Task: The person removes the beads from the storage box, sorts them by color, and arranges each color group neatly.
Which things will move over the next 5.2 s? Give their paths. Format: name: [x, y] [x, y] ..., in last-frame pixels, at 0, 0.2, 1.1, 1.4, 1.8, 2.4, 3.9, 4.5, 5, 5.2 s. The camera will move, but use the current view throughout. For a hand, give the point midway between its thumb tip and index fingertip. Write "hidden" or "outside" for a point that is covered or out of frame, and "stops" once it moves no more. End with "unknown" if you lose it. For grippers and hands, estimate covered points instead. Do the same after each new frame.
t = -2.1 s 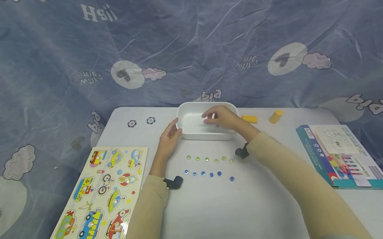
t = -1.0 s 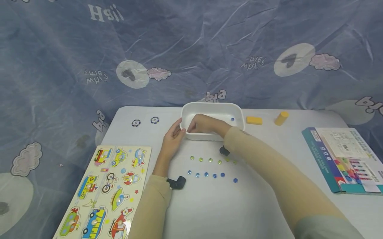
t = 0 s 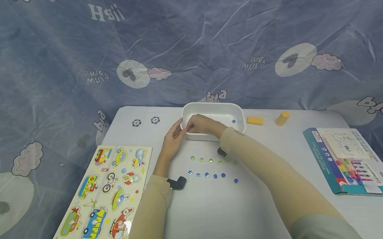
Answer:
yellow glass bead: hidden hidden [221, 123] [247, 128] [262, 145] [262, 157] [260, 161] [261, 164] hidden hidden
blue glass bead: [233, 121] [233, 121] [233, 121] [233, 121] [233, 121] [233, 121] [233, 121] [233, 121] [233, 121] [225, 127]
right hand: [192, 133] [192, 132] [225, 125] [252, 132] [267, 146] [267, 157] [265, 155] [237, 125] [226, 124] [227, 126]

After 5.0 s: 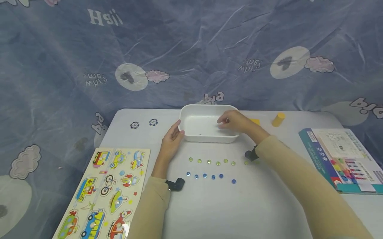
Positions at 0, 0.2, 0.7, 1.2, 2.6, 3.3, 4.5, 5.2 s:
blue glass bead: [219, 126] [220, 126] [222, 127] [224, 127] [247, 177] stops
right hand: [223, 125] [224, 127] [223, 127] [228, 129] [251, 179] [246, 152] [215, 137] [209, 138]

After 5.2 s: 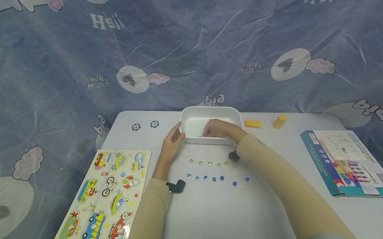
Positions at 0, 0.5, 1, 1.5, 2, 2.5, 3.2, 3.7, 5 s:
pale yellow glass bead: hidden hidden [201, 130] [223, 132] [265, 155] [269, 165] stops
right hand: [210, 139] [204, 140] [204, 132] [228, 134] [269, 156] [274, 165] [262, 147] [215, 131] [202, 138]

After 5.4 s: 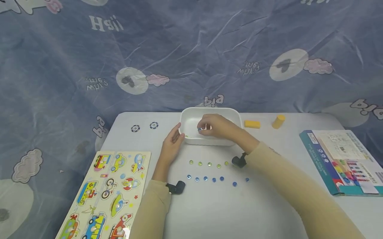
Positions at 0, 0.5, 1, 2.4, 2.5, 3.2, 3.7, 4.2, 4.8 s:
blue glass bead: [199, 129] [239, 155] [259, 178] hidden hidden hidden hidden hidden [259, 182]
right hand: [203, 131] [242, 158] [261, 180] [227, 140] [220, 135] [203, 137] [198, 139] [198, 138] [203, 131]

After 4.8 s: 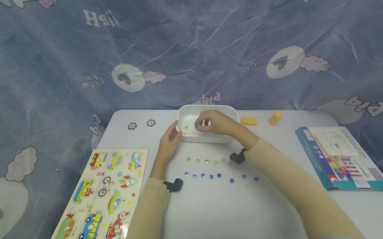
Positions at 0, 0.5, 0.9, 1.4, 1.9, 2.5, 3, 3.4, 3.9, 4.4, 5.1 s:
blue glass bead: [197, 127] [231, 141] [258, 165] [268, 179] stops
blue glass bead: hidden hidden hidden hidden hidden hidden hidden hidden hidden [196, 129] [224, 127]
right hand: [200, 128] [235, 143] [262, 167] [272, 181] [271, 181] [242, 152] [209, 131] [200, 133] [198, 136] [199, 131] [227, 130]

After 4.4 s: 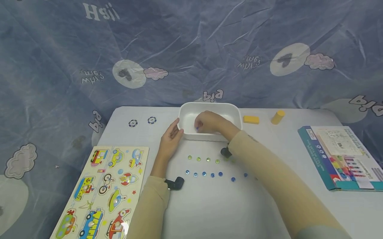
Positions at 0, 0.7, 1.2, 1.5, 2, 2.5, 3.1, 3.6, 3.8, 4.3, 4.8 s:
blue glass bead: [197, 127] [227, 126] [273, 152] [279, 166] [281, 177] [281, 178] [281, 180] [280, 181] [280, 181] [280, 181] hidden
right hand: [201, 129] [230, 129] [275, 153] [282, 169] [283, 178] [283, 181] [282, 181] [275, 159] [259, 147] [217, 126] [203, 133]

